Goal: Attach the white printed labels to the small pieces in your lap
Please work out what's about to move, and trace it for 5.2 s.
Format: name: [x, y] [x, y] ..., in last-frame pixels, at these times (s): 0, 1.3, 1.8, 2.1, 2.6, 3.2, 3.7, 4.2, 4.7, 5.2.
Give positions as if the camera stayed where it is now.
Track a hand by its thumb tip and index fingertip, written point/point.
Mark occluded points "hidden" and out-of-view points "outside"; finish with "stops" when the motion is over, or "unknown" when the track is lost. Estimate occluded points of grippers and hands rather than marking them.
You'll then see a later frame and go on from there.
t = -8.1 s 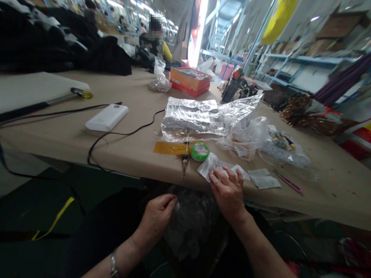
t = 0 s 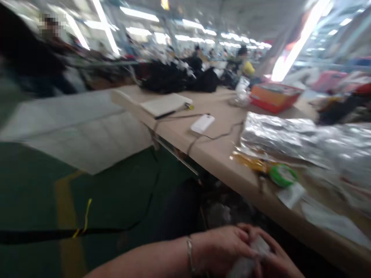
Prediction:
white printed labels: hidden outside [258, 276] [256, 262] [261, 222] [260, 202] [260, 199] [261, 197] hidden hidden

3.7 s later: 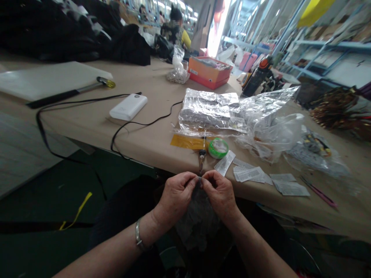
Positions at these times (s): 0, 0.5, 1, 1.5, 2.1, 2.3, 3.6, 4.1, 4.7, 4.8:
white printed labels: hidden hidden hidden [227, 164] [234, 181] [231, 205] [233, 217] [232, 219] stops
left hand: [198, 180]/[201, 184] [197, 177]/[201, 181] [195, 187]/[199, 189] [202, 195]/[205, 200] [233, 188]/[237, 196] [238, 194]/[240, 197] [240, 208]/[241, 207] [238, 207]/[239, 207] [237, 211]/[236, 210] [237, 211]/[236, 210]
right hand: [203, 180]/[203, 182] [204, 179]/[203, 181] [217, 187]/[215, 185] [231, 179]/[225, 175] [241, 193]/[236, 192] [241, 218]/[233, 216] [236, 228]/[229, 226] [248, 226]/[246, 215] [300, 203]/[292, 194] [306, 203]/[298, 194]

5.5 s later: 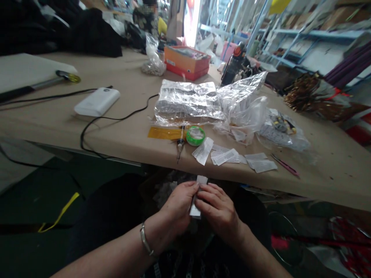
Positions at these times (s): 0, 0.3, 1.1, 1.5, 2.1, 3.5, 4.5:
white printed labels: [198, 196] [198, 198] [198, 210] [197, 212] [192, 205] [178, 181] [175, 170]
left hand: [206, 186]/[205, 186] [205, 186]/[206, 187] [207, 192]/[210, 204] [209, 200]/[209, 209] [205, 194]/[203, 200] [185, 181]/[186, 188] [173, 166]/[177, 169]
right hand: [202, 206]/[195, 204] [202, 206]/[194, 204] [208, 202]/[201, 192] [205, 203]/[200, 195] [200, 192]/[195, 182] [182, 178]/[184, 182] [180, 167]/[179, 170]

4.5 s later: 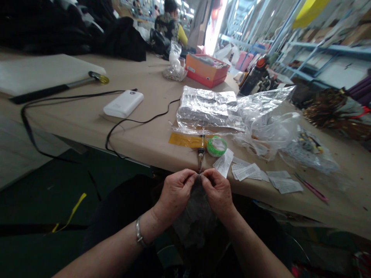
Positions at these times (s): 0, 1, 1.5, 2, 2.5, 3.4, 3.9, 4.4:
white printed labels: hidden [225, 163] [228, 183] [219, 208] [223, 212] [224, 212] [223, 215] [223, 219]
left hand: [197, 177]/[200, 180] [190, 187]/[193, 187] [223, 188]/[227, 193] [227, 195]/[227, 197] [229, 199]/[231, 201] [233, 200]/[233, 201] [230, 202]/[229, 203] [235, 204]/[237, 204]
right hand: [203, 178]/[202, 180] [227, 178]/[224, 170] [232, 194]/[227, 194] [247, 184]/[245, 172] [257, 187]/[252, 183] [238, 221]/[234, 210] [289, 199]/[285, 188] [244, 220]/[238, 215]

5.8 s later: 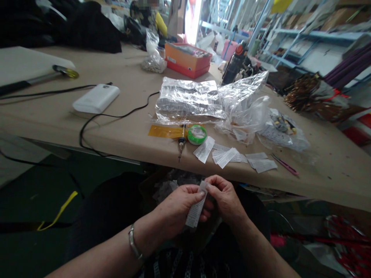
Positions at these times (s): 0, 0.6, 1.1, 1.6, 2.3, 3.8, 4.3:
white printed labels: [197, 205] [199, 213] [193, 205] [191, 206] [185, 184] [177, 167] hidden
left hand: [209, 192]/[210, 198] [211, 201]/[210, 215] [204, 194]/[204, 200] [202, 191]/[202, 199] [191, 186]/[192, 192] [174, 163]/[178, 167] [170, 174]/[174, 172]
right hand: [206, 186]/[207, 188] [206, 206]/[199, 198] [203, 196]/[200, 181] [201, 194]/[199, 180] [190, 181]/[190, 184] [181, 165]/[181, 167] [204, 164]/[202, 157]

